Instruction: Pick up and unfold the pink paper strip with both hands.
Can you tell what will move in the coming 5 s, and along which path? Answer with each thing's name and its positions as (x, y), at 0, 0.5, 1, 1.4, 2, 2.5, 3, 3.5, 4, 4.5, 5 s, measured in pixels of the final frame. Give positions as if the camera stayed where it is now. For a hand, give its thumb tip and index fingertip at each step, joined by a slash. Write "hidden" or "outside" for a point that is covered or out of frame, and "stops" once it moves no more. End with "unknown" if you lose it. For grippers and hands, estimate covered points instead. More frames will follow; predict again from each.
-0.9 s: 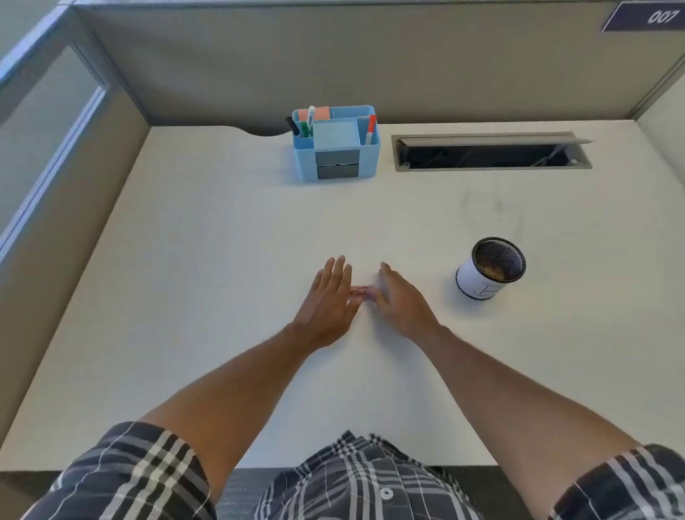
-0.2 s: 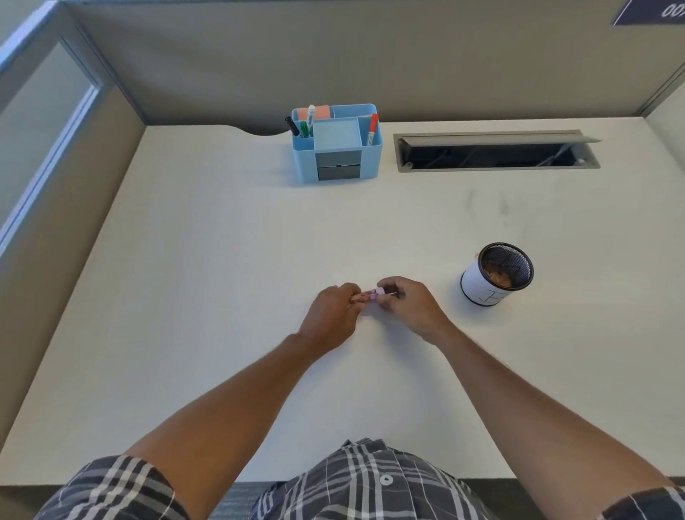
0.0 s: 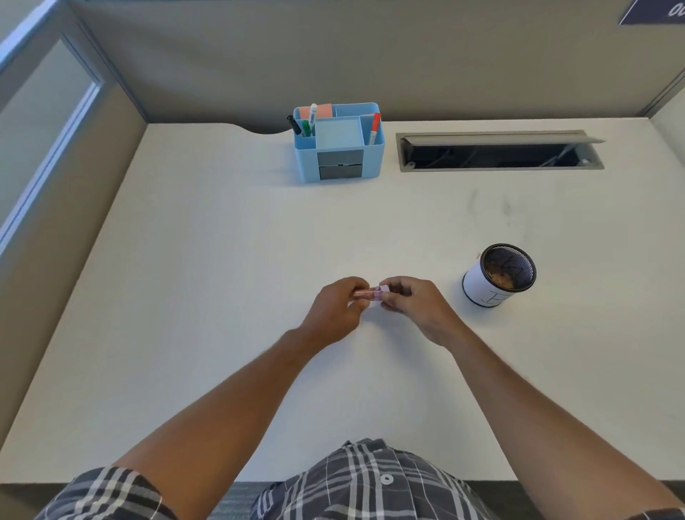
translucent pink tube: (367, 294) (371, 289) (372, 289) (378, 284) (465, 251) (508, 255) (486, 243) (495, 243) (494, 243) (495, 243) (472, 242)
small pink cap: (383, 291) (383, 286) (384, 286) (404, 273) (523, 248) (552, 253) (536, 249) (528, 246) (526, 243) (519, 244) (497, 243)
left hand: (366, 300)/(366, 293) (377, 293)/(375, 295) (372, 292)/(375, 293) (380, 290)/(387, 284) (458, 257)/(459, 237) (500, 251)/(510, 231) (474, 239)/(473, 226) (480, 244)/(475, 236) (477, 247)/(475, 238) (480, 247)/(478, 240) (454, 248)/(455, 239)
right hand: (380, 295)/(377, 291) (381, 293)/(377, 288) (384, 295)/(379, 287) (403, 281)/(401, 272) (520, 252)/(519, 246) (544, 257)/(548, 255) (536, 254)/(538, 243) (528, 252)/(530, 240) (529, 248)/(528, 237) (518, 253)/(520, 238) (494, 251)/(496, 239)

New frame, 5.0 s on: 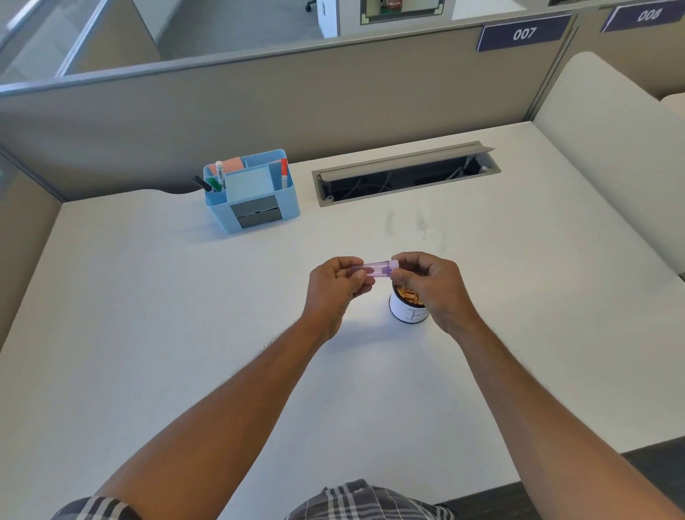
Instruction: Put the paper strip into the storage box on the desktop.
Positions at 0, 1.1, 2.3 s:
translucent pink tube: (374, 269) (243, 200) (250, 188)
small pink cap: (394, 266) (251, 197) (261, 187)
left hand: (360, 277)/(360, 268) (226, 209)/(231, 205) (239, 206)/(240, 184)
right hand: (393, 274)/(392, 263) (285, 310)/(296, 290) (287, 308)/(295, 286)

